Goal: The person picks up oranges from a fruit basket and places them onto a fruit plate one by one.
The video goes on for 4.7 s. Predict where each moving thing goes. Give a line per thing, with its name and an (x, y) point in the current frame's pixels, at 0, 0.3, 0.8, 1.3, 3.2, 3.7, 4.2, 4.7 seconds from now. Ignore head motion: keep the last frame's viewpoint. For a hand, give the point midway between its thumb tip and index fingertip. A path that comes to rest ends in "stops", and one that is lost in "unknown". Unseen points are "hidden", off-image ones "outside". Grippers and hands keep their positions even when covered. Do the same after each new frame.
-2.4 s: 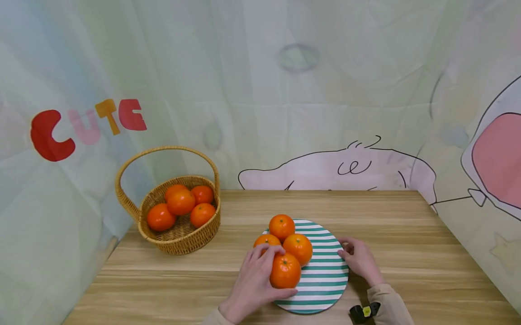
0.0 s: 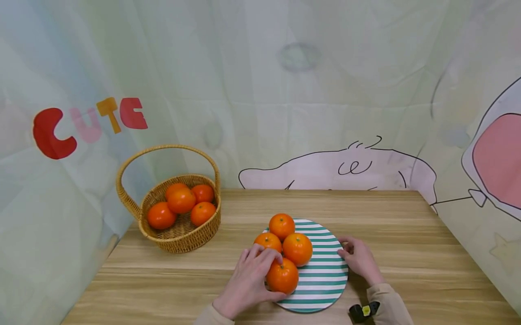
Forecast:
orange: (182, 200) (182, 200) (182, 199) (182, 199) (184, 200) (189, 201) (207, 200) (234, 202)
left hand: (275, 278) (271, 269) (190, 195) (180, 196) (181, 198) (186, 198) (202, 198) (228, 198)

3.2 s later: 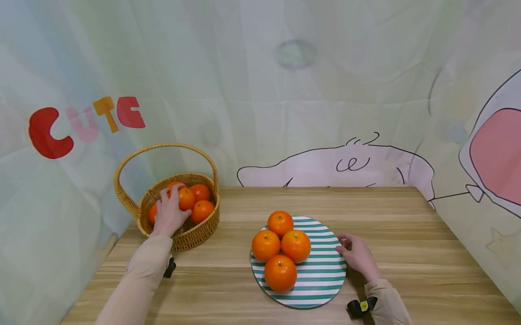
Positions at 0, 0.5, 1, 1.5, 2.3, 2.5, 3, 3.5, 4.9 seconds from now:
orange: (182, 199) (188, 199) (205, 198) (232, 200) (285, 198) (294, 199) (303, 205) (309, 212) (308, 222)
left hand: (180, 196) (184, 196) (200, 196) (226, 196) (280, 195) (287, 196) (297, 203) (302, 210) (301, 220)

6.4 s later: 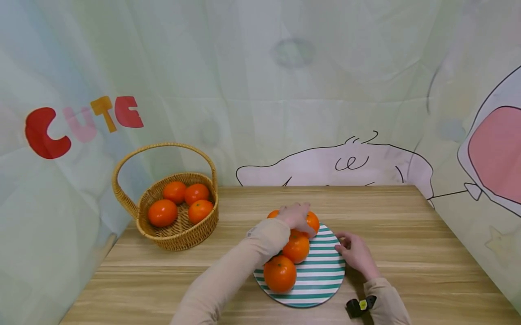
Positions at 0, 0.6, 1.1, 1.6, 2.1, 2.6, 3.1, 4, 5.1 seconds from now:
orange: (200, 212) (200, 212) (201, 211) (202, 212) (202, 212) (202, 212) (201, 211) (198, 206) (258, 219)
left hand: (301, 218) (244, 191) (191, 197) (193, 201) (194, 203) (195, 204) (195, 203) (192, 199) (253, 213)

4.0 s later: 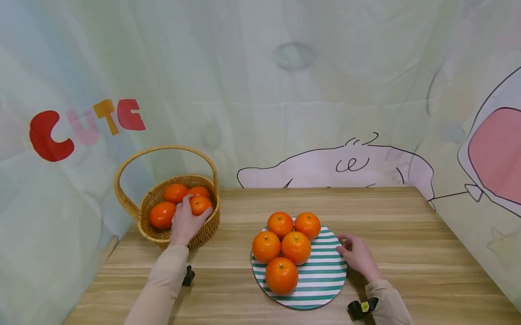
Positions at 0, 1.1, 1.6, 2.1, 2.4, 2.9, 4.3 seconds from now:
orange: (199, 208) (260, 220) (288, 237) (304, 249) (311, 257) (316, 267) (316, 276)
left hand: (193, 201) (255, 215) (285, 232) (300, 246) (307, 254) (312, 264) (314, 277)

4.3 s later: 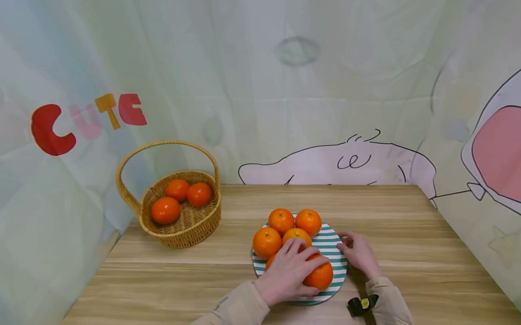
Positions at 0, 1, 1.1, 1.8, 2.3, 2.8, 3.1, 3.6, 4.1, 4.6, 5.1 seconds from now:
left hand: (314, 273) (304, 253) (285, 229) (195, 188) (198, 192) (198, 193) (197, 194) (197, 195) (200, 198) (198, 197) (195, 191)

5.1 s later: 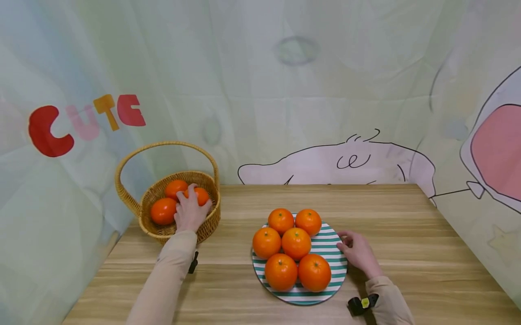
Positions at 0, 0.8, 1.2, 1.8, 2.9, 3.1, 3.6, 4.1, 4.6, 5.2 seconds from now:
orange: (197, 198) (205, 188) (217, 190) (237, 190) (281, 196) (288, 199) (304, 203) (319, 215) (327, 227) (333, 237)
left hand: (195, 191) (201, 182) (213, 183) (233, 183) (274, 192) (281, 196) (298, 200) (314, 212) (322, 224) (328, 234)

